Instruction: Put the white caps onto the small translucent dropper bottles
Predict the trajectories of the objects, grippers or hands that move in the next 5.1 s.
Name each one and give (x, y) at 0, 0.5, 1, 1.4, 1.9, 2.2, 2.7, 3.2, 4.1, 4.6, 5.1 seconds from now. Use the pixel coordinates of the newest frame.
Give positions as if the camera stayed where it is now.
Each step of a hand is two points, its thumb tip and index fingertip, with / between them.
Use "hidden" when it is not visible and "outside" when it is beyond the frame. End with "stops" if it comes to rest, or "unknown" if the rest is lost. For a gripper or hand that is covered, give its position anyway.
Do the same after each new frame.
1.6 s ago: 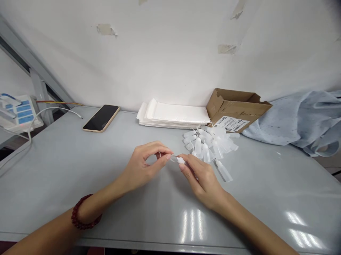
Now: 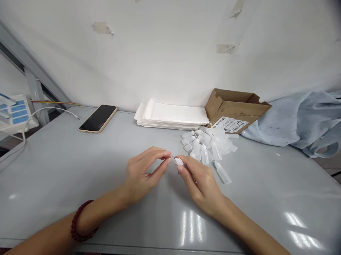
small translucent dropper bottle: (180, 163) (179, 164) (178, 164) (179, 165) (178, 164) (169, 153) (158, 140) (155, 141) stops
small translucent dropper bottle: hidden hidden hidden hidden hidden hidden (193, 162) (190, 159) (181, 166) (182, 163) (181, 162)
left hand: (168, 158)/(174, 157) (169, 160)/(176, 162) (169, 161)/(175, 164) (169, 161)/(175, 164) (167, 155)/(172, 157) (156, 143)/(154, 152) (148, 137)/(148, 138) (153, 143)/(150, 136) (167, 147)/(168, 153) (166, 151)/(171, 157) (167, 152)/(171, 159)
right hand: (180, 168)/(172, 165) (180, 168)/(172, 168) (181, 169)/(173, 170) (180, 169)/(173, 171) (179, 170)/(173, 160) (183, 162)/(180, 153) (198, 151)/(199, 157) (189, 162)/(196, 167) (180, 168)/(184, 171) (182, 165)/(183, 163) (181, 166)/(182, 166)

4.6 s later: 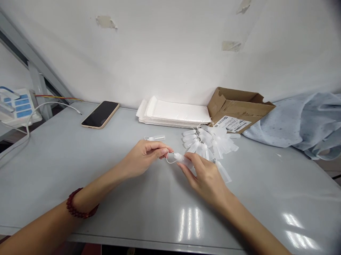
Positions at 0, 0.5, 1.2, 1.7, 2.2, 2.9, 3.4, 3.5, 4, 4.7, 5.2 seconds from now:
small translucent dropper bottle: (183, 160) (181, 160) (181, 159) (184, 156) (182, 158) (182, 159) (182, 161) (182, 160) (179, 162) (177, 163) (160, 147)
left hand: (167, 148)/(172, 155) (168, 150)/(172, 157) (167, 152)/(170, 159) (169, 150)/(172, 155) (171, 152)/(170, 160) (169, 151)/(168, 161) (170, 152)/(165, 163) (170, 153)/(166, 164) (169, 155)/(165, 166) (169, 158)/(166, 166) (153, 142)/(149, 147)
right hand: (183, 163)/(184, 161) (182, 164)/(183, 163) (182, 164)/(182, 159) (185, 161)/(185, 155) (185, 163)/(183, 158) (185, 164)/(180, 156) (184, 164)/(180, 158) (184, 165)/(179, 158) (183, 166)/(177, 160) (177, 167)/(174, 160) (203, 150)/(204, 154)

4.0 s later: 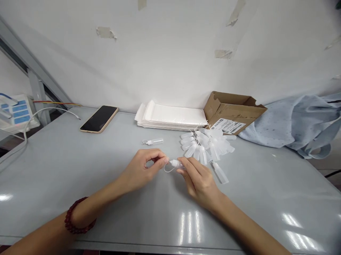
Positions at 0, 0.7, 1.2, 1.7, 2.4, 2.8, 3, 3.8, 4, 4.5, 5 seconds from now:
small translucent dropper bottle: (178, 164) (175, 166) (159, 150) (159, 146) (158, 144) (157, 142) (157, 142) hidden hidden hidden hidden
small translucent dropper bottle: hidden hidden hidden (203, 153) (190, 156) (184, 161) (183, 162) (185, 157) (184, 158) (181, 162) (181, 162)
small translucent dropper bottle: hidden hidden hidden hidden (170, 157) (169, 158) (169, 159) (166, 162) stops
left hand: (168, 158)/(164, 168) (168, 161)/(165, 168) (152, 145)/(149, 150) (155, 150)/(153, 148) (168, 155)/(166, 154) (172, 159)/(175, 156) (174, 160)/(174, 156) (166, 149)/(168, 146) (164, 146)/(165, 149) (163, 145)/(164, 155) (167, 151)/(169, 161)
right hand: (182, 169)/(176, 162) (176, 169)/(173, 162) (201, 152)/(202, 156) (204, 155)/(208, 158) (192, 161)/(194, 160) (187, 164)/(188, 161) (185, 166)/(187, 163) (184, 162)/(182, 157) (184, 163)/(182, 157) (182, 166)/(178, 160) (182, 167)/(178, 162)

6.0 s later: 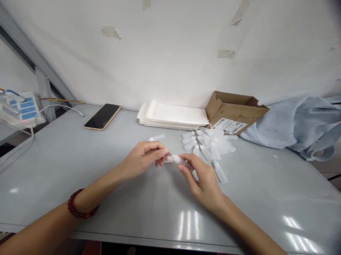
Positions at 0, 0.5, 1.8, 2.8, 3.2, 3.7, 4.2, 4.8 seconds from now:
small translucent dropper bottle: (181, 161) (181, 161) (181, 159) (179, 163) (179, 163) (181, 159) (177, 163) (155, 148)
left hand: (168, 149)/(169, 159) (167, 151)/(167, 161) (169, 152)/(169, 158) (169, 158)/(169, 165) (169, 160)/(169, 166) (170, 155)/(168, 162) (167, 158)/(165, 166) (150, 140)/(147, 142)
right hand: (182, 166)/(178, 160) (182, 167)/(178, 160) (184, 164)/(179, 158) (182, 167)/(176, 163) (182, 166)/(176, 163) (183, 164)/(178, 159) (179, 167)/(176, 161) (190, 155)/(187, 154)

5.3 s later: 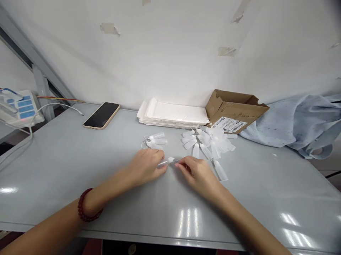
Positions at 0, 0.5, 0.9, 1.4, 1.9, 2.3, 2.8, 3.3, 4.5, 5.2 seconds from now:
small translucent dropper bottle: (166, 162) (181, 163) (183, 167) (183, 169) (184, 170) (184, 170) (182, 172) (182, 174) (186, 161) (185, 163)
left hand: (166, 164)/(161, 163) (178, 170)/(175, 174) (171, 153)/(172, 154) (172, 154)/(171, 159) (174, 159)/(173, 166) (174, 160)/(173, 166) (173, 163)/(173, 171) (172, 167)/(172, 174) (169, 151)/(167, 159) (170, 157)/(168, 164)
right hand: (179, 163)/(179, 168) (179, 160)/(178, 176) (182, 158)/(176, 174) (179, 160)/(176, 177) (180, 160)/(173, 175) (180, 160)/(173, 176) (179, 161)/(176, 180) (178, 161)/(180, 181) (182, 162)/(178, 166) (181, 161)/(181, 176)

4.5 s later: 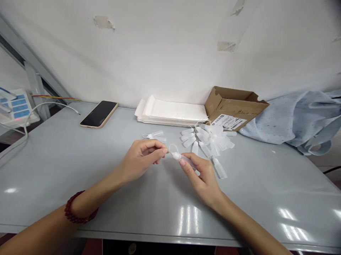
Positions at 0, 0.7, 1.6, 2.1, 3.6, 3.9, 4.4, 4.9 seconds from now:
small translucent dropper bottle: (184, 160) (183, 162) (157, 156) (159, 151) hidden hidden (161, 139) (161, 139)
small translucent dropper bottle: (219, 168) (219, 168) (219, 168) (221, 169) (186, 160) (187, 158) (185, 159) (184, 159)
left hand: (167, 150)/(165, 157) (168, 156)/(166, 163) (148, 150)/(134, 155) (153, 155)/(145, 158) (166, 149)/(168, 148) (167, 149)/(167, 152) (170, 153)/(169, 157) (170, 154)/(168, 158)
right hand: (180, 160)/(176, 164) (180, 160)/(180, 174) (213, 160)/(230, 173) (221, 169)/(230, 174) (186, 160)/(180, 168) (188, 156)/(186, 168) (186, 158)/(185, 171) (185, 158)/(182, 170)

